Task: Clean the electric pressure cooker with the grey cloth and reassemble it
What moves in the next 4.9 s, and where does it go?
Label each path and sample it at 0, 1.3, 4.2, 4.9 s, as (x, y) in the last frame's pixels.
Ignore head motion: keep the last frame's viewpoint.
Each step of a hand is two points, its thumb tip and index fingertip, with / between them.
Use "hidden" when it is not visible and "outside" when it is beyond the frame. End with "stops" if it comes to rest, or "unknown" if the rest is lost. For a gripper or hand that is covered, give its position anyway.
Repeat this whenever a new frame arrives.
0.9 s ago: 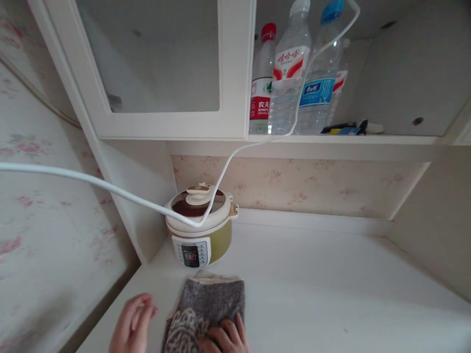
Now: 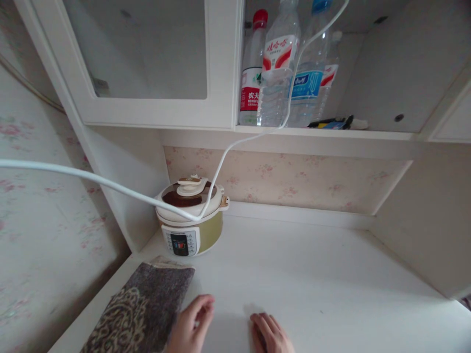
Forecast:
left hand: (211, 307)/(212, 303) (246, 302)/(237, 317) unknown

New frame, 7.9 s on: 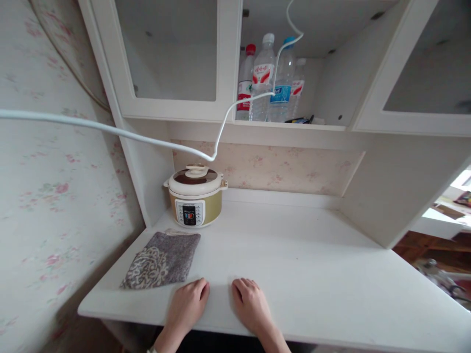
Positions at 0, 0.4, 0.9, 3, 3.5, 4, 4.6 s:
gold and white pressure cooker body: (196, 205) (196, 205) (196, 205) (213, 209) (249, 209) (250, 206) (250, 206)
white and brown pressure cooker lid: (195, 178) (195, 178) (195, 178) (213, 184) (251, 186) stops
grey patterned cloth: (163, 260) (163, 260) (163, 260) (163, 260) (163, 260) (170, 259) (260, 270)
right hand: (236, 285)/(234, 294) (235, 285)/(233, 294) (235, 281)/(233, 293) (238, 183)/(237, 186) (275, 186)/(274, 190) (282, 232)/(281, 238) (284, 256)/(280, 258)

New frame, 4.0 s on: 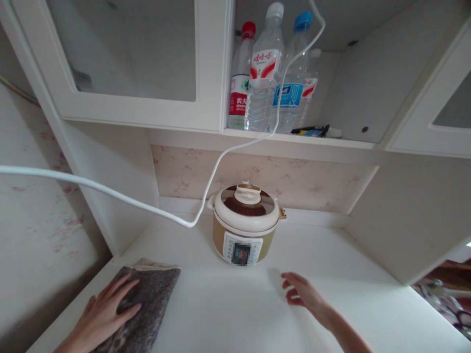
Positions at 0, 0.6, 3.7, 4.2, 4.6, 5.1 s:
white and brown pressure cooker lid: (247, 205) (247, 205) (328, 245) (318, 246) (315, 242) (321, 245)
grey patterned cloth: (135, 311) (255, 328) (255, 318) stops
left hand: (135, 298)/(137, 281) (239, 333)/(235, 306) (209, 217)/(213, 204) stops
right hand: (284, 273)/(282, 279) (286, 310)/(281, 308) (337, 231)/(330, 230) (328, 239)/(319, 235) (329, 243)/(323, 236) (324, 254)/(326, 249)

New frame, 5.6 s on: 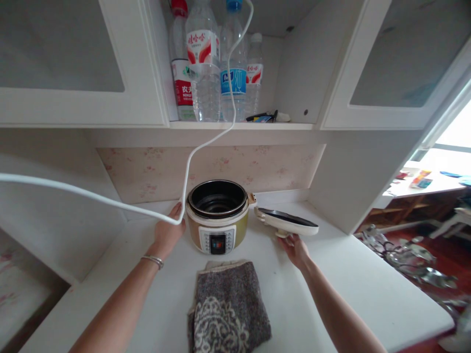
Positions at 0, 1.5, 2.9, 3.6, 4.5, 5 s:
white and brown pressure cooker lid: (287, 222) (278, 219) stops
grey patterned cloth: (229, 308) (229, 308) (229, 308) (217, 305) hidden hidden
gold inner pot with black lining: (217, 199) (217, 199) (219, 192) (159, 192) (116, 276) (126, 274)
left hand: (181, 219)/(184, 203) (180, 217)/(183, 204) (197, 185)/(192, 182) (115, 212)/(106, 211) (76, 303)/(61, 304) (94, 295)/(78, 300)
right hand: (290, 231)/(289, 229) (280, 228)/(283, 227) (294, 257)/(293, 258) (254, 271)/(257, 276) unknown

